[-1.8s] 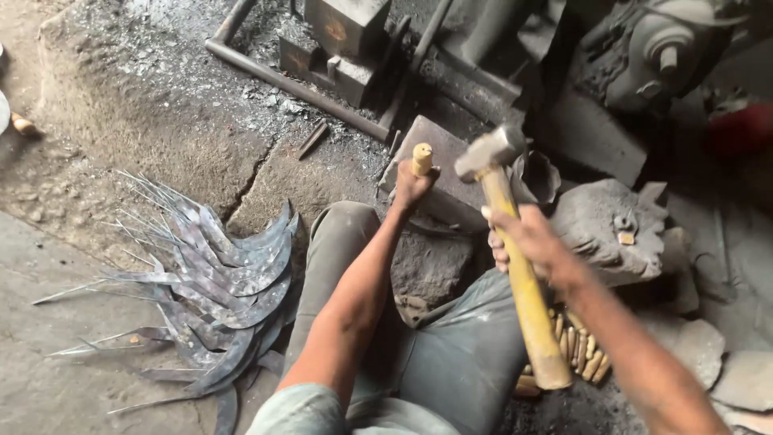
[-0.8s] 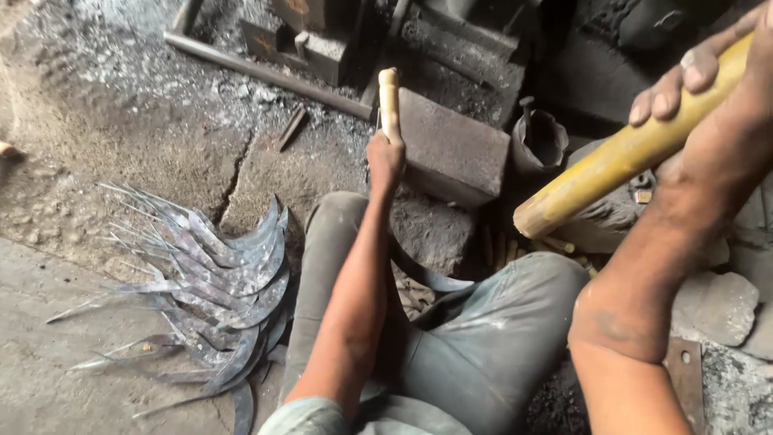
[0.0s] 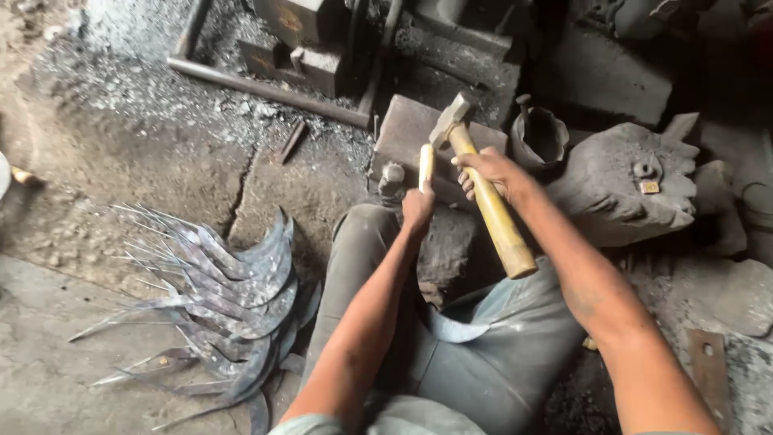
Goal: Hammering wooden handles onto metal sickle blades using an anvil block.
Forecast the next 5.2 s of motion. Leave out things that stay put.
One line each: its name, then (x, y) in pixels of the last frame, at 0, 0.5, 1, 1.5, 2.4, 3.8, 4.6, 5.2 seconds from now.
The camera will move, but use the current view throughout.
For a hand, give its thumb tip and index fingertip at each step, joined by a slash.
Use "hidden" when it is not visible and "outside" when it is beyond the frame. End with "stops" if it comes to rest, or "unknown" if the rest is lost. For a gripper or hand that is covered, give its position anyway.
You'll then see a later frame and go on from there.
hammer with yellow wooden handle: (477, 179) (469, 183) (520, 189) (527, 202) (523, 229) (496, 193) (573, 175) (563, 195)
sickle with wooden handle: (420, 217) (422, 218) (417, 211) (340, 207) (489, 204) (465, 231) (463, 222) (456, 211)
left hand: (427, 175)/(425, 191) (429, 175)/(426, 194) (434, 165)/(431, 188) (329, 174)/(322, 175) (469, 238)/(466, 243) (450, 264)/(455, 279) (446, 250)/(446, 274) (437, 234)/(437, 262)
right hand: (453, 153)/(456, 160) (443, 175)/(450, 178) (503, 167)/(499, 174) (536, 190)/(508, 199) (522, 207)/(515, 209) (479, 202)/(491, 201) (522, 184)/(534, 189) (509, 221)/(519, 222)

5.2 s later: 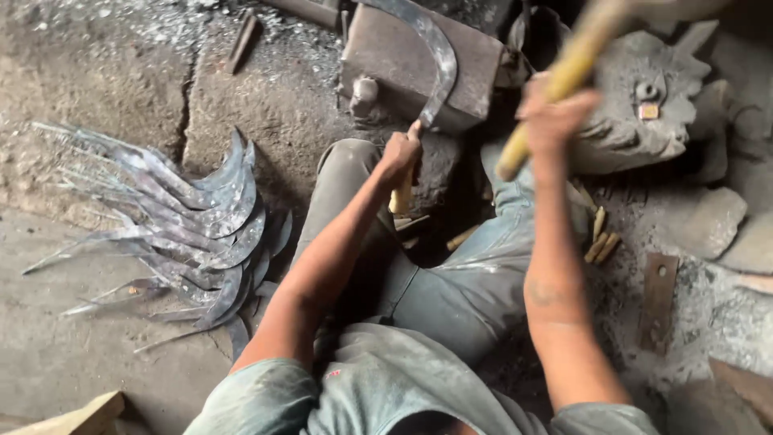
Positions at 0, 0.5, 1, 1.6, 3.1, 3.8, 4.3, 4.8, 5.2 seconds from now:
hammer with yellow wooden handle: (571, 66) (491, 123) (488, 115) (453, 117) (482, 131) (487, 138) (482, 152) (483, 155) (497, 146)
sickle with wooden handle: (440, 94) (429, 95) (362, 72) (353, 79) (318, 90) (375, 82) (369, 121) (358, 154) (406, 189)
left hand: (416, 123)/(416, 156) (392, 124)/(398, 142) (245, 37)/(270, 39) (289, 16)/(293, 28) (291, 0)/(287, 14) (365, 90)/(367, 56) (380, 109)/(369, 120) (382, 133)/(367, 147) (413, 174)/(405, 197)
right hand: (501, 105)/(513, 105) (474, 140)/(487, 132) (490, 88)/(490, 111) (446, 102)/(449, 118) (467, 103)/(475, 127) (474, 112)/(478, 139) (472, 124)/(478, 139) (472, 128)/(476, 142) (500, 118)/(488, 144)

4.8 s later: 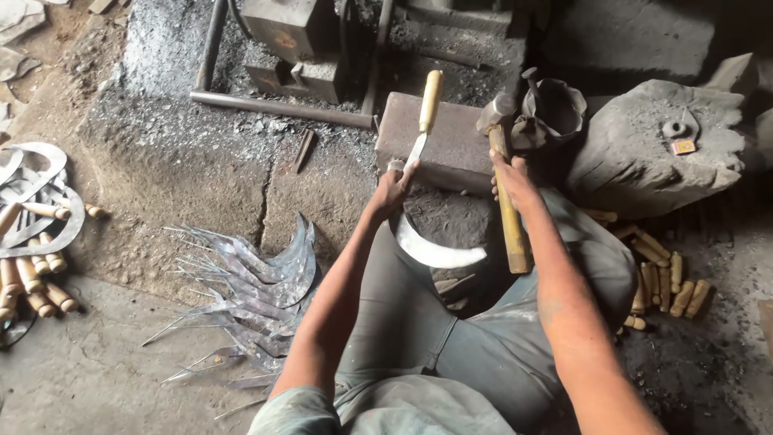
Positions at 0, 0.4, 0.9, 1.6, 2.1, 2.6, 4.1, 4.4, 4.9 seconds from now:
hammer with yellow wooden handle: (505, 175) (503, 158) (492, 151) (491, 184) (468, 163) (466, 159) (463, 164) (466, 198) (562, 99)
sickle with wooden handle: (400, 187) (446, 219) (448, 214) (381, 218) (150, 265) hidden hidden hidden hidden
curved metal sickle blade: hidden hidden hidden hidden hidden hidden (262, 289) (304, 177) (401, 152)
left hand: (416, 167)/(407, 183) (449, 204)/(447, 228) (451, 204)/(450, 220) (380, 201)/(388, 217) (122, 278)/(114, 273) (292, 269)/(293, 272) (276, 273)/(294, 283) (324, 205)/(336, 202) (398, 177)/(404, 185)
right hand: (489, 152)/(498, 167) (501, 134)/(500, 159) (487, 137)/(496, 158) (478, 160)/(485, 166) (456, 149)/(483, 150) (457, 145)/(471, 147) (468, 145)/(459, 154) (459, 178)/(462, 183) (520, 121)/(536, 111)

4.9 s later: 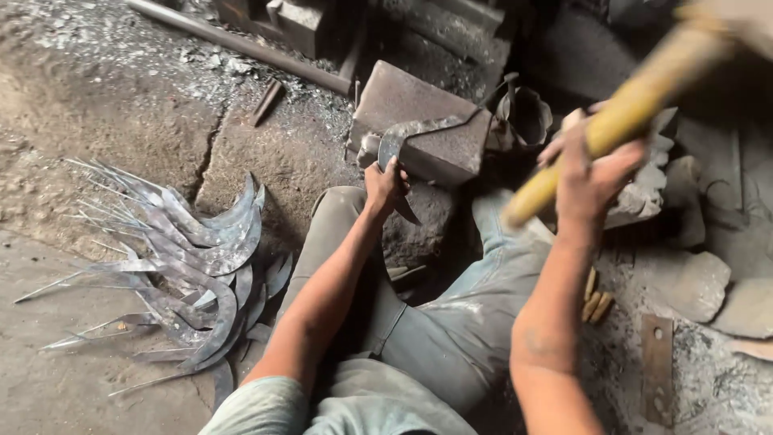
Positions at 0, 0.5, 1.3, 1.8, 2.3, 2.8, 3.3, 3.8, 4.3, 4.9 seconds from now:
hammer with yellow wooden handle: (628, 109) (463, 130) (485, 176) (561, 124) (496, 147) (491, 152) (483, 165) (498, 165) stops
curved metal sickle blade: (401, 133) (398, 138) (375, 125) (391, 163) (382, 173) (366, 190) (304, 207) (284, 156) (288, 162) (307, 177)
turned wooden handle: hidden hidden hidden hidden hidden hidden hidden (603, 292) (603, 292) (649, 274)
left hand: (394, 158)/(399, 167) (392, 161)/(396, 172) (359, 155)/(362, 154) (361, 187)/(361, 186) (352, 200)/(361, 193) (331, 227)/(339, 216) (275, 213)/(275, 221) (257, 172)/(298, 186) (257, 174)/(301, 189) (280, 186)/(325, 209)
right hand: (558, 122)/(574, 115) (443, 168)/(457, 169) (465, 189)/(474, 191) (490, 153)/(497, 156) (474, 164)/(490, 162) (471, 174)/(483, 169) (459, 172)/(462, 175) (534, 173)/(553, 161) (492, 294)/(498, 299) (553, 284)/(560, 287)

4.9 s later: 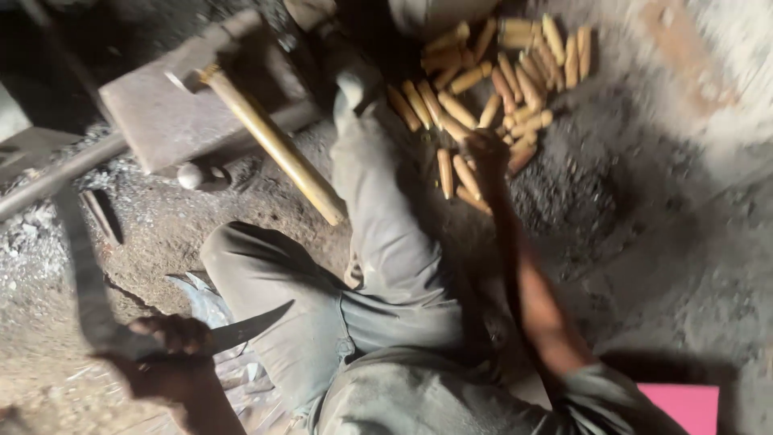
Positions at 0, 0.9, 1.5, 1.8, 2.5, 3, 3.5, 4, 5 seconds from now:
hammer with yellow wooden handle: (254, 124) (254, 124) (254, 124) (254, 124) (254, 124) (319, 147) (306, 157) (206, 125) (108, 116)
curved metal sickle blade: (106, 332) (302, 296) (308, 287) (292, 277) (200, 245) (181, 276) (186, 269) (198, 255) (219, 229)
turned wooden handle: (466, 125) (495, 1) (388, 74) (294, 110) (175, 154) (99, 227) (109, 229) (108, 224) (141, 201)
left hand: (95, 362)/(155, 337) (250, 361)/(297, 349) (276, 347)/(308, 338) (266, 339)/(292, 339) (163, 251)/(148, 238) (71, 181)/(96, 181) (162, 193)/(157, 205) (179, 184)/(170, 191) (207, 158)/(201, 169)
right hand: (465, 138)/(476, 133) outside outside outside (143, 158)/(165, 134) (300, 159)/(309, 113) (259, 130)/(274, 131) (177, 162)/(190, 139) (80, 164)/(127, 137)

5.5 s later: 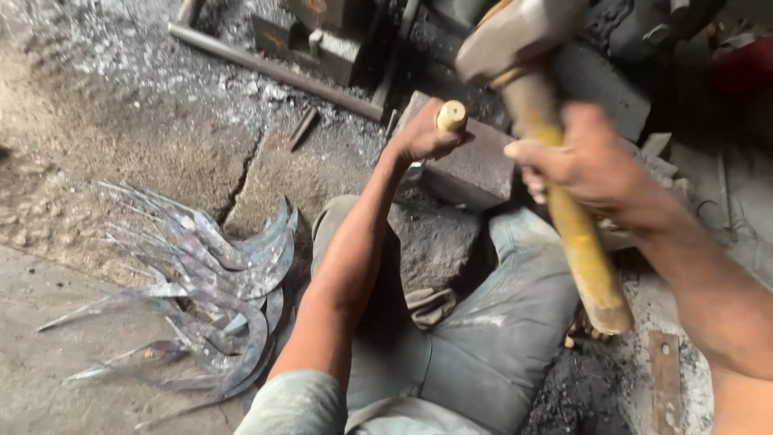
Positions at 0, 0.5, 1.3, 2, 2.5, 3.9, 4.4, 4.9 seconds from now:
hammer with yellow wooden handle: (556, 163) (518, 177) (538, 169) (583, 130) (521, 179) (618, 427) (613, 419) (608, 413)
curved metal sickle blade: (412, 172) hidden hidden hidden hidden (441, 276) (459, 290) (459, 290)
turned wooden handle: (447, 122) (440, 128) (442, 155) (437, 134) (435, 129) (431, 182) (446, 209) (446, 209)
short dark metal rod: (301, 128) (301, 128) (301, 128) (301, 128) (301, 128) (301, 128) (329, 120) (398, 111)
left hand: (470, 141)/(453, 140) (463, 140)/(452, 131) (460, 170)/(450, 169) (456, 144)/(443, 147) (458, 140)/(445, 141) (427, 169)/(418, 182) (308, 128)/(302, 117) (362, 113)/(362, 112)
right hand: (513, 155)/(529, 154) (478, 174)/(485, 169) (502, 175)/(513, 180) (534, 126)/(549, 127) (488, 187)/(500, 191) (599, 414)/(615, 412) unknown

